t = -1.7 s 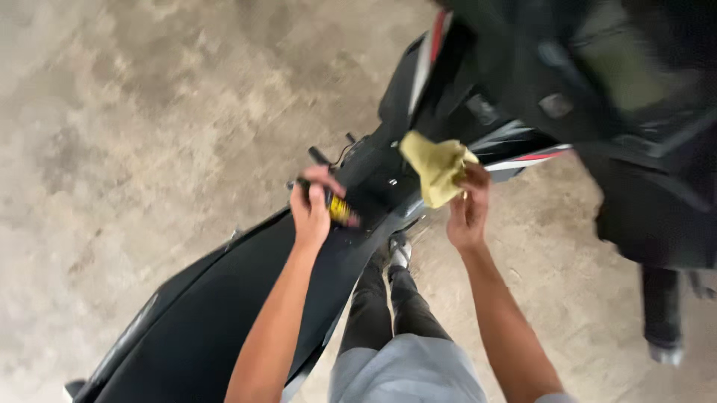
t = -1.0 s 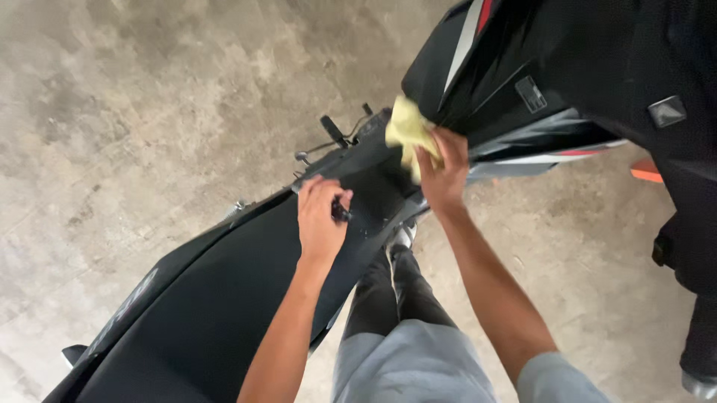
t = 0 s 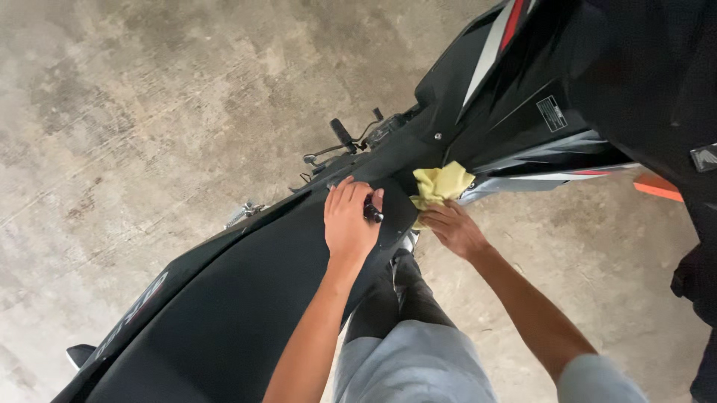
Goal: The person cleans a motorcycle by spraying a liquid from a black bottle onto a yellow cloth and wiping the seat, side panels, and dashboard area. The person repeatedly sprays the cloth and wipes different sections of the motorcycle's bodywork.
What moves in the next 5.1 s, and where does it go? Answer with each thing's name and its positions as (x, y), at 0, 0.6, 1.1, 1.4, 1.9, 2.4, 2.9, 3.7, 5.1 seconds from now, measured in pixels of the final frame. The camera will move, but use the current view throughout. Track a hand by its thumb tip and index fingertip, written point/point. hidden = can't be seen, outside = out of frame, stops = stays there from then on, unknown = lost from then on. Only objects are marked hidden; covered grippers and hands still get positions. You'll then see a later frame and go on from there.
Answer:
yellow cloth: (441, 186) (422, 168) (376, 277) (391, 242) (416, 201) (407, 230) (433, 200) (434, 195) (510, 169)
left hand: (380, 191)/(370, 193) (383, 194)/(372, 197) (384, 198)/(371, 200) (386, 207)/(378, 209) (395, 209)/(385, 209) (399, 207)/(390, 207) (400, 204)/(392, 203) (397, 202)/(389, 204) (392, 199)/(384, 200)
right hand: (434, 229)/(423, 218) (419, 220)/(413, 203) (367, 286)/(370, 279) (407, 226)/(406, 225) (410, 214)/(419, 207) (410, 232)/(417, 218) (409, 220)/(410, 218) (429, 207)/(445, 182) (561, 173)/(556, 163)

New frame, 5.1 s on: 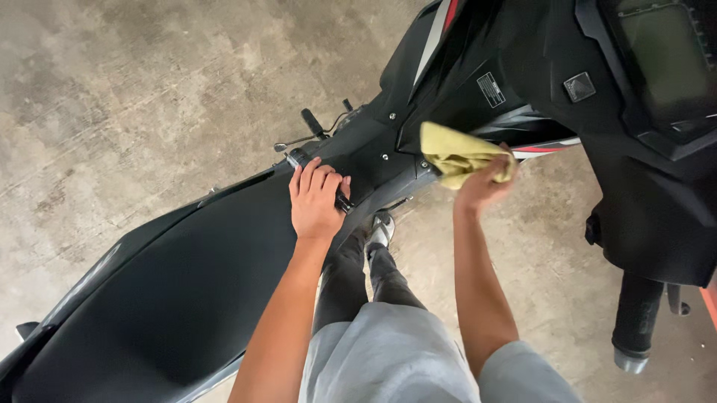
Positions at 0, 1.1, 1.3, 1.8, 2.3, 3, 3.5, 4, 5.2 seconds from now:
yellow cloth: (462, 156) (422, 170) (416, 174) (437, 175) (438, 213) (462, 225) (461, 223) (445, 230) (451, 229)
black spray bottle: (326, 187) (328, 191) (375, 192) (409, 185) (398, 220) (396, 219) (400, 226) (414, 235) (388, 209)
left hand: (346, 179)/(338, 179) (351, 184)/(345, 182) (396, 195)/(394, 177) (426, 192)/(424, 177) (411, 232)/(417, 209) (416, 235)/(414, 218) (423, 228)/(426, 220) (432, 248)/(438, 238) (414, 221)/(416, 192)
right hand: (506, 157)/(502, 149) (431, 161)/(431, 155) (421, 184)/(420, 179) (447, 192)/(458, 169) (451, 222)/(464, 214) (490, 239)/(494, 229) (478, 228)/(485, 214) (457, 237)/(457, 230) (465, 241)/(483, 226)

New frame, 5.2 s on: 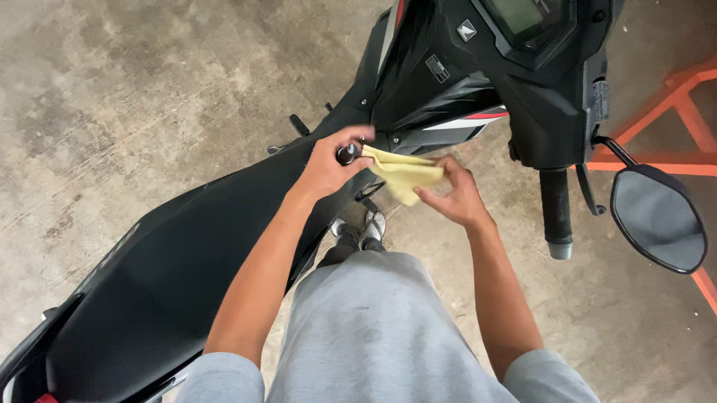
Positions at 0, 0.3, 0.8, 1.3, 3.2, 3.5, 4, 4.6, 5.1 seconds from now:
yellow cloth: (403, 174) (405, 166) (333, 129) (298, 187) (369, 174) (365, 172) (427, 119) (377, 179) (455, 139)
black spray bottle: (346, 154) (348, 151) (286, 158) (278, 218) (309, 159) (312, 158) (307, 155) (313, 150) (312, 147)
left hand: (368, 164)/(368, 140) (373, 157)/(373, 152) (315, 154)/(313, 141) (290, 219)/(289, 207) (327, 150)/(324, 146) (332, 166)/(334, 149) (330, 153)/(329, 144) (335, 156)/(334, 141) (335, 145)/(335, 137)
right hand: (419, 188)/(433, 173) (423, 171)/(432, 147) (368, 151)/(376, 143) (343, 202)/(344, 190) (353, 202)/(355, 185) (366, 197)/(360, 176) (418, 143)/(423, 127) (380, 195)/(382, 201) (428, 150)/(444, 143)

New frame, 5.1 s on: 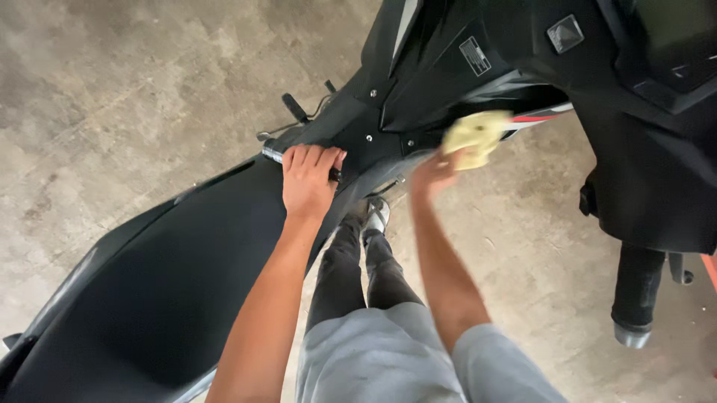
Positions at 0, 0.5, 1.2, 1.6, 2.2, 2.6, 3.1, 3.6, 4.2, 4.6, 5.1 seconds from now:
yellow cloth: (475, 138) (383, 181) (434, 142) (382, 165) (492, 91) (388, 145) (509, 114) (476, 92) (514, 140) (530, 129) (479, 92)
black spray bottle: (309, 166) (307, 166) (303, 163) (305, 160) (309, 148) (310, 145) (312, 144) (312, 146) (308, 140) stops
left hand: (338, 160)/(338, 153) (336, 157)/(334, 151) (332, 156)/(332, 149) (334, 154)/(333, 151) (340, 153)/(341, 140) (340, 147)/(341, 137) (342, 139)/(340, 136) (339, 148)/(340, 137) (340, 136)/(338, 131) (340, 137)/(338, 132) (344, 131)/(339, 129)
right hand: (443, 150)/(463, 142) (394, 202)/(397, 198) (412, 161)/(427, 143) (394, 187)/(393, 173) (462, 98)/(477, 81) (398, 172)/(397, 174) (503, 101)/(510, 108) (446, 110)/(452, 103) (546, 131)/(548, 137) (487, 98)/(496, 102) (454, 111)/(456, 101)

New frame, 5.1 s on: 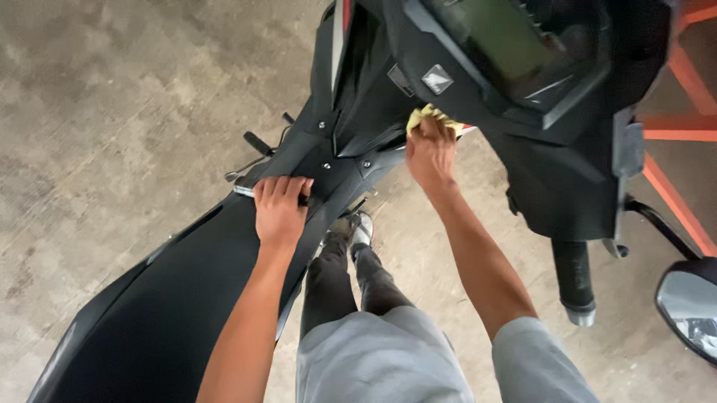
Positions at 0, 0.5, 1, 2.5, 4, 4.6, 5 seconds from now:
yellow cloth: (431, 119) (428, 119) (383, 143) (352, 144) (403, 203) (369, 218) (360, 209)
black spray bottle: (278, 196) (277, 195) (276, 199) (285, 206) (332, 229) (349, 241) (343, 222)
left hand: (308, 183)/(303, 182) (306, 184)/(301, 183) (304, 188)/(300, 185) (307, 193)/(289, 185) (345, 209)/(319, 193) (346, 206)/(338, 202) (360, 213)/(320, 178)
right hand: (412, 139)/(412, 129) (441, 129)/(443, 126) (367, 170)/(365, 167) (352, 166)/(355, 163) (418, 200)/(416, 212) (377, 214)/(369, 213) (368, 211)/(359, 211)

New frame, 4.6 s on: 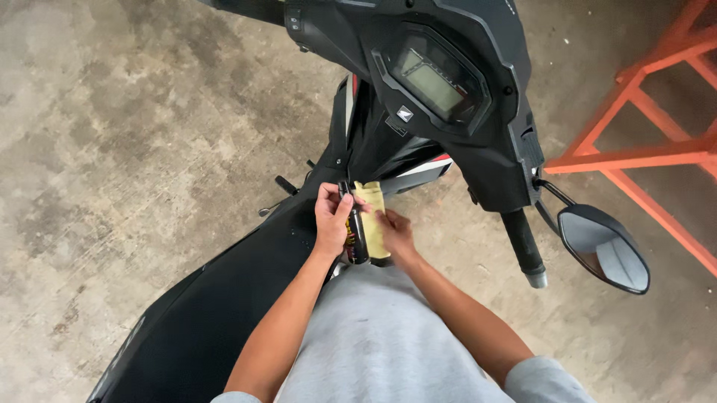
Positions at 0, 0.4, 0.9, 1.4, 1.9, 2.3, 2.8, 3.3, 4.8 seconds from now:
yellow cloth: (372, 218) (365, 211) (389, 217) (392, 217) (395, 198) (375, 122) (338, 149) (360, 85) (342, 94)
black spray bottle: (353, 224) (349, 209) (331, 169) (344, 156) (325, 160) (295, 174) (287, 183) (300, 172) (308, 160)
left hand: (351, 195)/(345, 193) (362, 201)/(331, 174) (341, 162)/(323, 137) (346, 156)/(337, 131) (329, 158)/(317, 139) (307, 170)/(286, 152) (300, 179)/(278, 165) (312, 169)/(296, 153) (319, 159)/(307, 139)
right hand: (378, 214)/(372, 215) (371, 213)/(364, 214) (402, 211)/(397, 213) (407, 212)/(400, 217) (406, 193)/(409, 211) (367, 125)/(371, 124) (334, 168)/(332, 153) (355, 103)/(355, 82) (345, 98)/(349, 81)

